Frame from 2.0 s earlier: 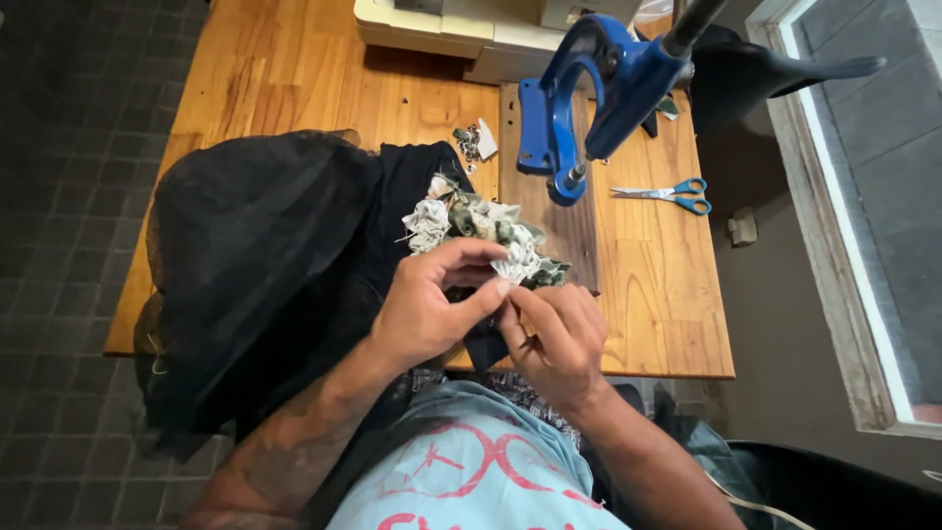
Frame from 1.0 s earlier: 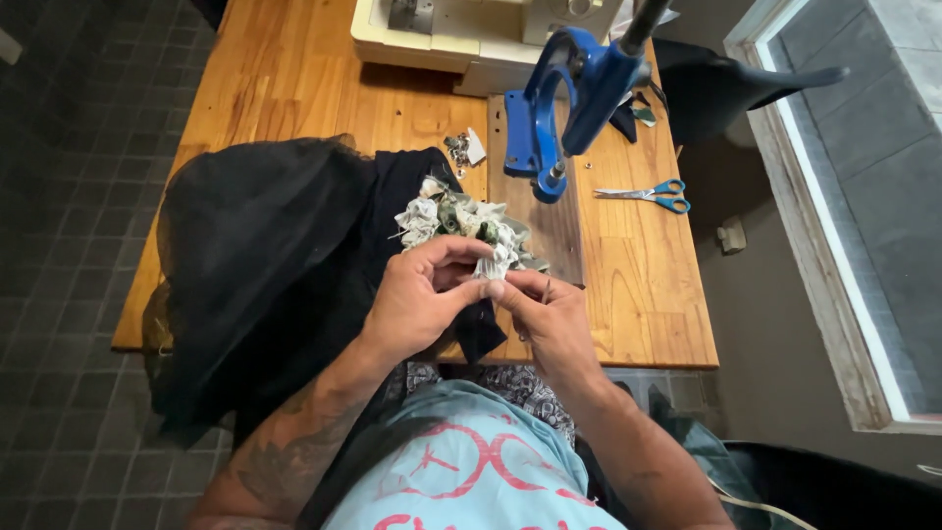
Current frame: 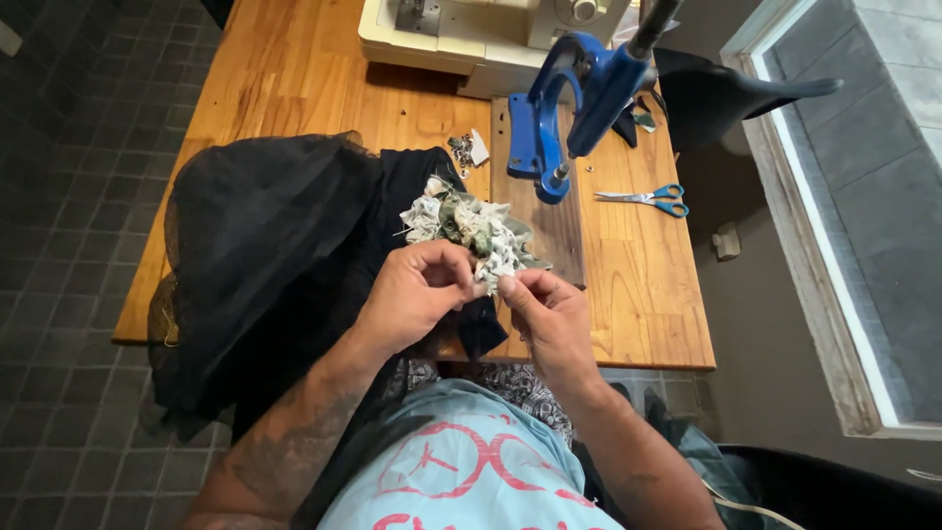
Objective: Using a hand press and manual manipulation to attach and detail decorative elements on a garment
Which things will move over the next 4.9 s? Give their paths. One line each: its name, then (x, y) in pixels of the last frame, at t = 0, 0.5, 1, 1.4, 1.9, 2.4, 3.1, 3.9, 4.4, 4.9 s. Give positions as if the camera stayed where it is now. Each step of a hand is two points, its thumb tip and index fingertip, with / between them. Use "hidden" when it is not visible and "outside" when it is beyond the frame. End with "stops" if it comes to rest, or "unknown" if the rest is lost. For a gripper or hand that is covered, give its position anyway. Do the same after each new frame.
ruffled green and white fabric piece: (477, 236) (476, 230) (474, 226) (472, 224) (472, 223) (469, 222) (470, 222) (475, 222) (470, 217) (466, 217)
small silver metal scissors: hidden hidden hidden (513, 312) (502, 320) (500, 316) (500, 312) (500, 309) (544, 288) hidden
left hand: (483, 287)/(474, 277) (484, 279)/(499, 266) (497, 282)/(495, 253) (492, 275)/(487, 240) (496, 279)/(490, 242) (497, 278)/(489, 242) (498, 278)/(490, 241) (502, 278)/(498, 245) (489, 269)/(484, 236) (500, 274)/(493, 245)
right hand: (504, 279)/(506, 287) (505, 271)/(503, 279) (504, 275)/(503, 278) (507, 343)/(495, 291) (508, 357)/(488, 327) (504, 344)/(488, 315) (498, 340)/(488, 311) (485, 325)/(495, 299) (512, 300)/(529, 285) (493, 280)/(506, 266)

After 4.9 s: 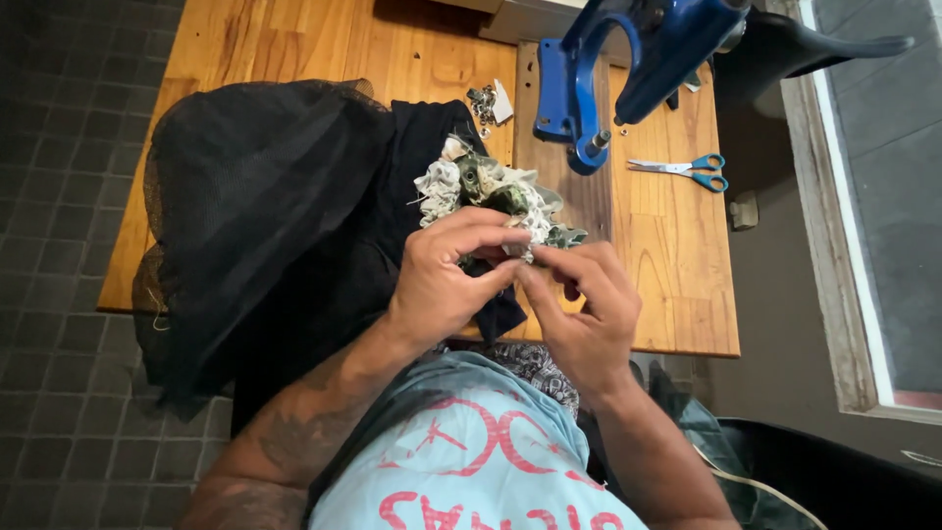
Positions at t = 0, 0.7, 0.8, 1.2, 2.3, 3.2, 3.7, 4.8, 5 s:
ruffled green and white fabric piece: (495, 194) (484, 190) (484, 194) (490, 207) (509, 211) stops
small silver metal scissors: hidden hidden hidden hidden (537, 322) (536, 249) stops
left hand: (529, 261)/(525, 228) (502, 267)/(498, 228) (495, 268)/(489, 229) (488, 261)/(477, 213) (516, 256)/(500, 195) (529, 257)/(515, 195) stops
right hand: (522, 268)/(538, 253) (524, 247)/(539, 231) (528, 245)/(537, 238) (511, 283)/(518, 286) (508, 289)/(515, 286) (572, 264)/(554, 244) (577, 263)/(556, 239) stops

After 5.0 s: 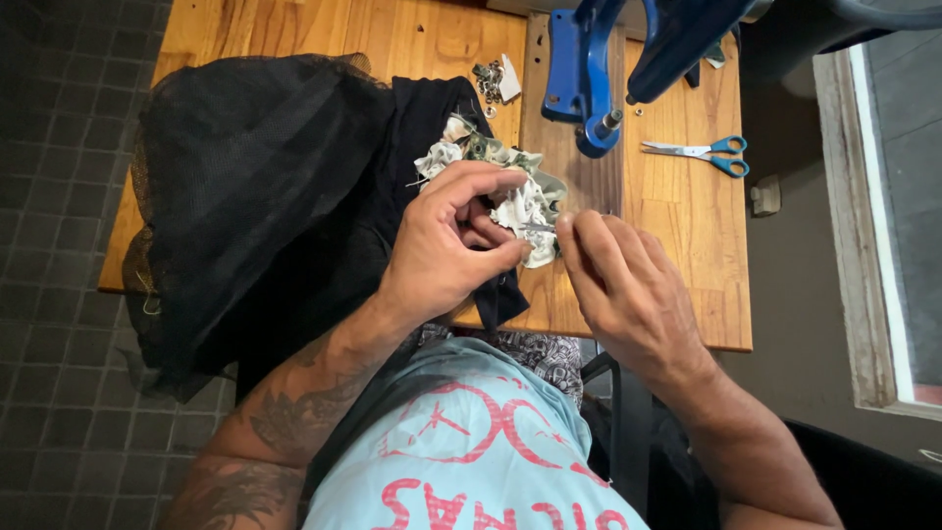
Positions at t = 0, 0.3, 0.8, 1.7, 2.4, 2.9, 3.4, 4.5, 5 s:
ruffled green and white fabric piece: (511, 193) (510, 193) (511, 193) (508, 175) (504, 171) (510, 175) (508, 172) (501, 177) (501, 178)
small silver metal scissors: (542, 227) (541, 228) (539, 232) hidden (581, 253) hidden hidden (566, 272) (555, 280)
left hand: (531, 241)/(520, 174) (533, 244)/(520, 175) (533, 243)/(521, 174) (543, 250)/(536, 186) (533, 238)/(529, 185) (541, 242)/(532, 176) (542, 246)/(534, 181) (543, 249)/(539, 185) (548, 253)/(542, 190)
right hand: (588, 246)/(561, 222) (589, 249)/(563, 223) (577, 247)/(559, 224) (551, 258)/(559, 247) (540, 232)/(539, 241) (544, 238)/(550, 233) (542, 242)/(546, 239) (547, 246)/(547, 250) (557, 254)/(557, 260)

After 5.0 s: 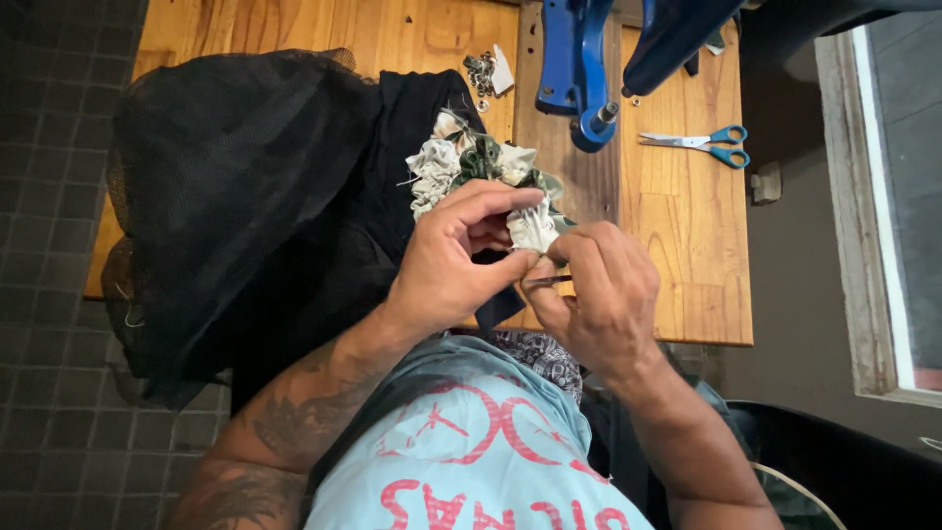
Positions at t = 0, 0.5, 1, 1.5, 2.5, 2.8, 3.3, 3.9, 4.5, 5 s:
ruffled green and white fabric piece: (493, 175) (493, 177) (499, 175) (503, 179) (500, 190) (508, 189) (505, 190) (504, 186) (546, 226) (559, 228)
left hand: (543, 252)/(536, 187) (546, 257)/(540, 198) (537, 245)/(537, 197) (504, 210)/(506, 162) (498, 238)/(474, 158) (513, 252)/(479, 152) (511, 251)/(483, 152) (506, 229)/(504, 213) (562, 233)/(552, 221) (550, 248)/(539, 224)
right hand: (552, 252)/(552, 259) (556, 264)/(557, 270) (548, 278)/(554, 287) (563, 355)/(561, 360) (516, 292)/(513, 277) (523, 283)/(513, 267) (518, 250)/(522, 241) (550, 242)/(552, 239) (561, 238)/(558, 228) (619, 230)/(609, 245)

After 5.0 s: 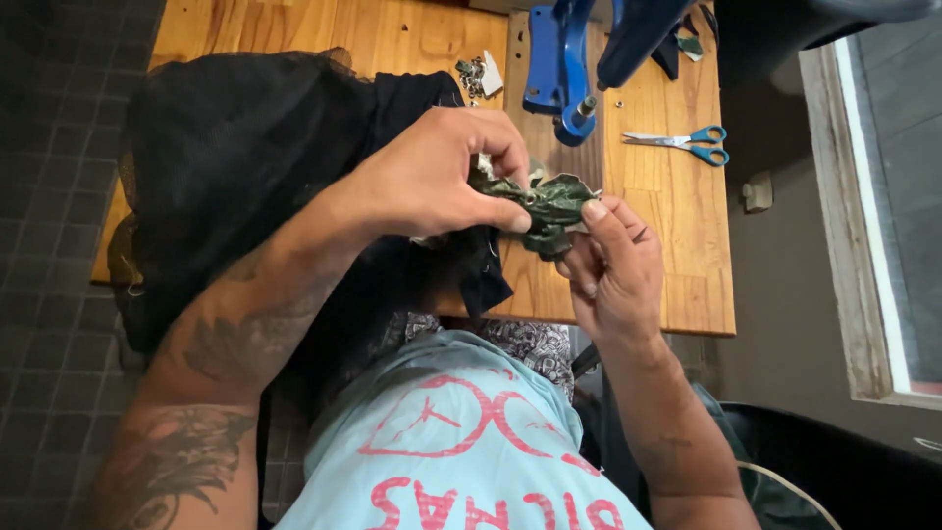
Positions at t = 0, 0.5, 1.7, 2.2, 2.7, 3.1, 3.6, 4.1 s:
ruffled green and white fabric piece: (536, 206) (537, 194) (502, 176) (501, 189) (488, 184) (481, 174) (460, 182) (457, 174)
left hand: (526, 224)/(516, 200) (526, 220)/(513, 199) (505, 225)/(523, 211) (502, 222)/(508, 229) (486, 207)/(494, 224) (495, 224)/(500, 219) (466, 218)/(457, 233) (442, 216)/(455, 215)
right hand: (592, 208)/(584, 223) (588, 220)/(613, 204) (527, 234)/(529, 220) (545, 238)/(534, 248) (541, 233)/(531, 240) (533, 239)/(528, 239) (506, 268)/(502, 255) (503, 263)/(502, 246)

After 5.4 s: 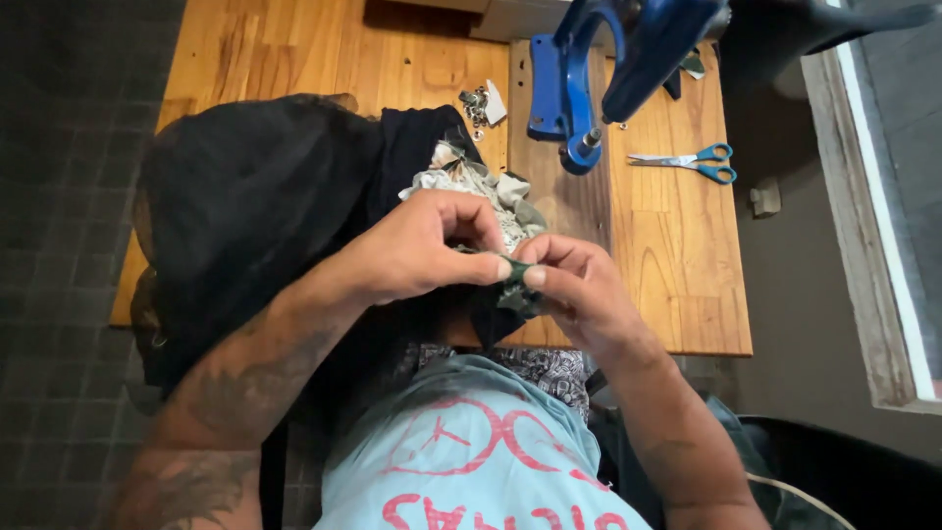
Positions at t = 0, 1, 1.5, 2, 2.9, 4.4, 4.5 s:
ruffled green and white fabric piece: (493, 203) (499, 214) (483, 226) (487, 219) (494, 217) (483, 222) (485, 221)
left hand: (504, 271)/(506, 252) (510, 268)/(506, 268) (445, 297)/(469, 295) (466, 267)/(471, 281) (481, 257)/(477, 215) (471, 264)/(459, 259) (467, 265)/(457, 250)
right hand: (522, 270)/(523, 271) (511, 302)/(529, 244) (545, 297)/(538, 299) (535, 291)/(542, 296) (540, 269)/(546, 259) (538, 258)/(542, 243) (535, 266)/(545, 245)

